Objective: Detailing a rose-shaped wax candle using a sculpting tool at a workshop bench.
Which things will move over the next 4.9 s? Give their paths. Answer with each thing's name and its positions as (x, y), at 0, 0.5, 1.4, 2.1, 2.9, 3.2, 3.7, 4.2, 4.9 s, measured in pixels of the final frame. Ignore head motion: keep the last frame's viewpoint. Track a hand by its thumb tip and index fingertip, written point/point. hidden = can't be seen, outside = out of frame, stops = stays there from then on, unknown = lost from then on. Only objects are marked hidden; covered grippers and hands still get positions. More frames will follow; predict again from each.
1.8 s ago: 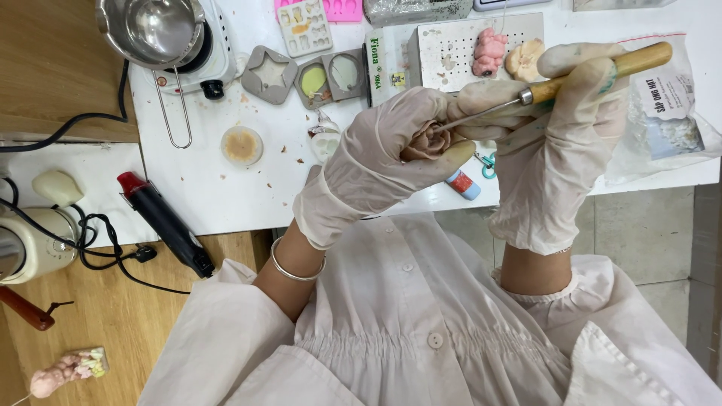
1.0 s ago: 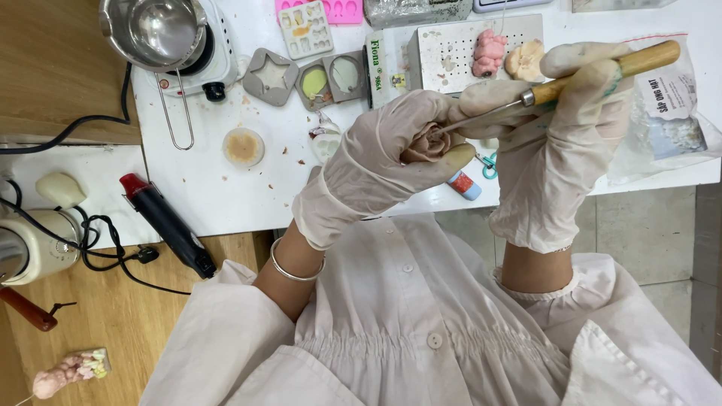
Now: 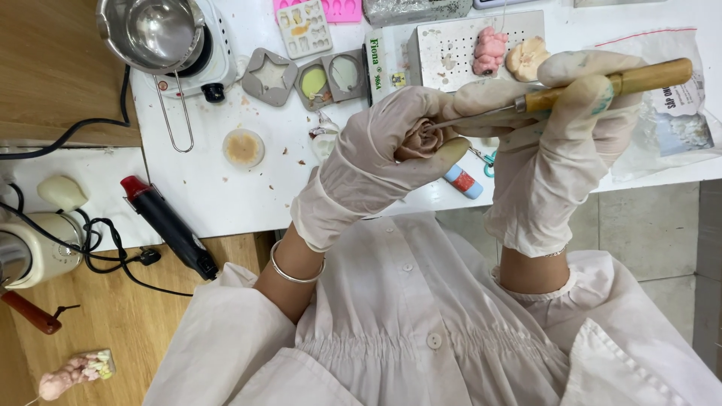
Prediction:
wooden-handled sculpting awl: (561, 97) (561, 95) (564, 96) (562, 104) (564, 103) (584, 102) (591, 101) (596, 118) (553, 138)
left hand: (461, 150)/(450, 111) (462, 149)/(451, 111) (460, 151)/(453, 114) (461, 152)/(455, 115) (459, 151)/(455, 116) (456, 149)/(448, 118) (457, 142)/(454, 115) (456, 143)/(453, 127) (463, 155)/(447, 123)
right hand: (598, 98)/(561, 94) (595, 102)/(562, 88) (605, 97)/(567, 95) (591, 108)/(574, 97) (591, 118)/(586, 86) (630, 106)/(578, 97) (624, 117)/(596, 96) (640, 127)/(609, 105) (559, 167)/(579, 128)

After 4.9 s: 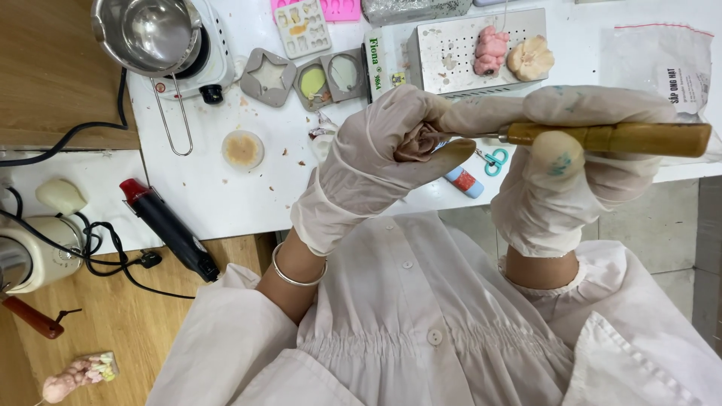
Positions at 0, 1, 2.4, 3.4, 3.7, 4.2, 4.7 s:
dusty pink rose-shaped wax candle: (420, 141) (419, 138) (414, 137) (415, 149) (417, 151) (417, 161) (418, 165)
wooden-handled sculpting awl: (558, 135) (546, 144) (592, 134) (569, 142) (567, 140) (565, 110) (545, 88)
left hand: (465, 153)/(448, 120) (464, 151)/(444, 119) (465, 143)/(455, 107) (470, 170)/(465, 124) (473, 174)/(465, 127) (473, 186)/(471, 134) (470, 193)/(480, 127)
right hand: (564, 166)/(585, 124) (554, 170)/(584, 125) (614, 141)/(611, 117) (574, 173)/(605, 124) (570, 170)/(589, 123) (584, 124)/(591, 82) (550, 99)/(550, 83)

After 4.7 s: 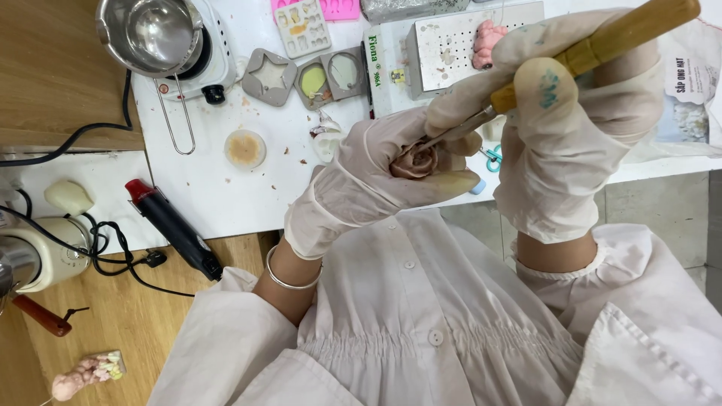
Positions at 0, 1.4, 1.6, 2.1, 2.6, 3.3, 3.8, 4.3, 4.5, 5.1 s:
dusty pink rose-shaped wax candle: (415, 160) (412, 163) (415, 163) (416, 161) (387, 107) (390, 88) (399, 88) (422, 120) (443, 151) (453, 165)
wooden-handled sculpting awl: (539, 78) (529, 79) (554, 66) (611, 106) (467, 182) (485, 183) (489, 182) (466, 174) hidden hidden
left hand: (468, 187)/(477, 121) (471, 190)/(467, 146) (471, 190)/(462, 148) (468, 165)/(462, 145) (343, 69)/(401, 64) (349, 44)/(410, 46) (356, 41)/(420, 42) (460, 147)/(444, 100) (494, 180)/(479, 137) (490, 191)/(490, 153)
right hand: (544, 88)/(545, 73) (536, 85)/(535, 68) (593, 31)/(570, 36) (693, 101)/(631, 69) (462, 167)/(457, 172) (476, 193)/(503, 170) (474, 196)/(503, 169) (470, 188)/(476, 162) (460, 180)/(445, 133) (463, 150)/(453, 128)

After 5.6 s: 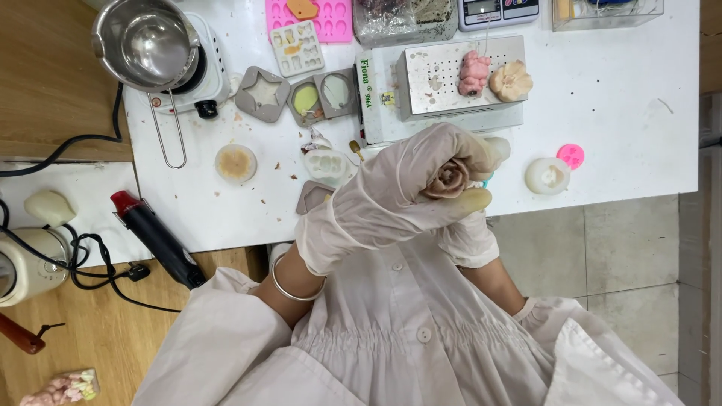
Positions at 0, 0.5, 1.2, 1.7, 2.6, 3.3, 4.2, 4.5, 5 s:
dusty pink rose-shaped wax candle: (448, 178) (447, 175) (438, 147) (446, 139) (429, 130) (434, 125) (437, 111) (437, 117) (440, 123)
wooden-handled sculpting awl: hidden hidden (480, 159) (526, 155) (564, 111) (560, 129) stops
candle wick with metal tab: hidden hidden hidden hidden hidden (474, 161) (466, 142) (466, 147) (465, 153)
left hand: (482, 203)/(483, 166) (481, 205)/(489, 158) (408, 149)/(440, 111) (426, 130)/(449, 113) (409, 113)/(425, 119) (409, 106)/(430, 112) (416, 94)/(431, 101) (415, 101)/(428, 102) (420, 114)/(429, 107)
right hand: (471, 168)/(447, 152) (466, 171)/(441, 154) (442, 189)/(426, 172) (462, 205)/(439, 198) (527, 128)/(534, 137) (467, 156)/(474, 161) (461, 148)/(472, 141) (459, 147)/(470, 138) (455, 152)/(466, 143)

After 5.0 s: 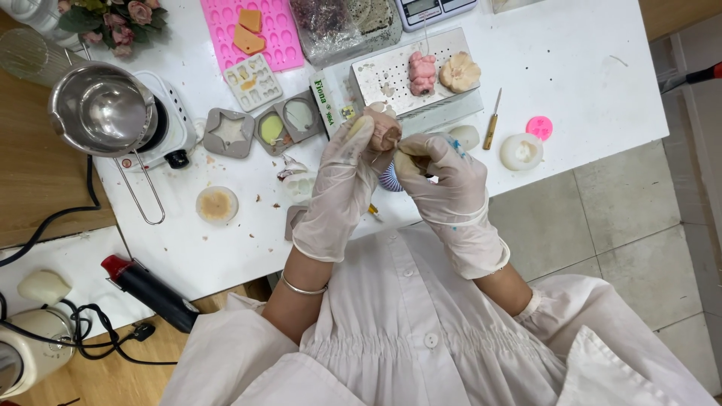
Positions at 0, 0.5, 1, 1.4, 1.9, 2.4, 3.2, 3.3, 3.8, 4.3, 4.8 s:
dusty pink rose-shaped wax candle: (382, 129) (380, 128) (378, 126) (382, 129) (384, 130) (389, 135) (389, 135) (391, 134) (386, 132) (395, 133) (401, 141)
candle wick with metal tab: (408, 156) (405, 149) (401, 147) (407, 148) (406, 153) (416, 160) (421, 161) (421, 161) (417, 161) (425, 156) hidden
left hand: (361, 125)/(369, 115) (370, 127)/(368, 103) (369, 128)/(363, 98) (371, 132)/(364, 100) (375, 137)/(367, 105) (395, 145)/(380, 102) (390, 141)/(375, 104) (391, 140)/(377, 103) (387, 139)/(372, 104) (391, 139)/(380, 105) (416, 163)/(384, 118)
right hand: (399, 155)/(407, 146) (397, 153)/(410, 142) (402, 147)/(404, 143) (401, 153)/(409, 140) (406, 157)/(410, 148) (405, 163)/(412, 154) (413, 156)/(420, 154) (412, 156)/(420, 154) (410, 157)/(417, 154) (415, 158)/(421, 152) (431, 159)/(421, 161)

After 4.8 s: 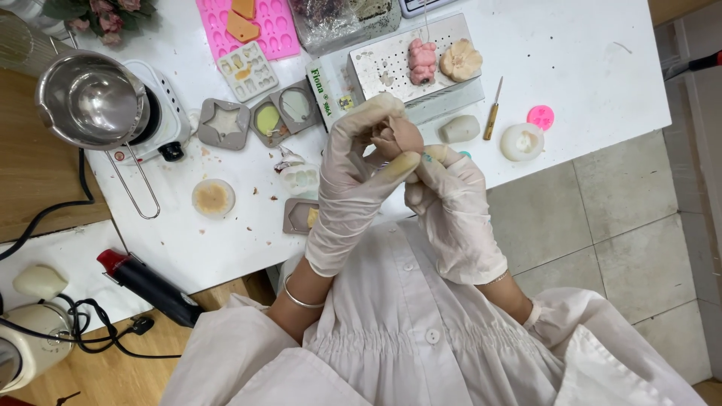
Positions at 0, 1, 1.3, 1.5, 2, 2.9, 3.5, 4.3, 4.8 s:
dusty pink rose-shaped wax candle: (398, 139) (444, 194) (446, 193) (453, 193) (452, 188) (396, 124) (396, 126) (408, 139) (443, 183)
candle wick with metal tab: hidden hidden hidden hidden hidden (412, 147) (414, 148) (430, 169) hidden
left hand: (413, 161)/(381, 116) (454, 224)/(444, 157) (454, 218)/(440, 155) (451, 218)/(434, 155) (457, 210)/(443, 153) (379, 128)/(382, 102) (380, 130)/(385, 109) (425, 166)/(387, 118) (468, 211)/(438, 143)
right hand: (428, 157)/(418, 159) (452, 174)/(441, 158) (456, 193)/(450, 153) (457, 182)/(451, 156) (451, 188)/(445, 158) (414, 150)/(425, 146) (412, 157)/(435, 142) (430, 181)/(447, 151) (456, 175)/(447, 154)

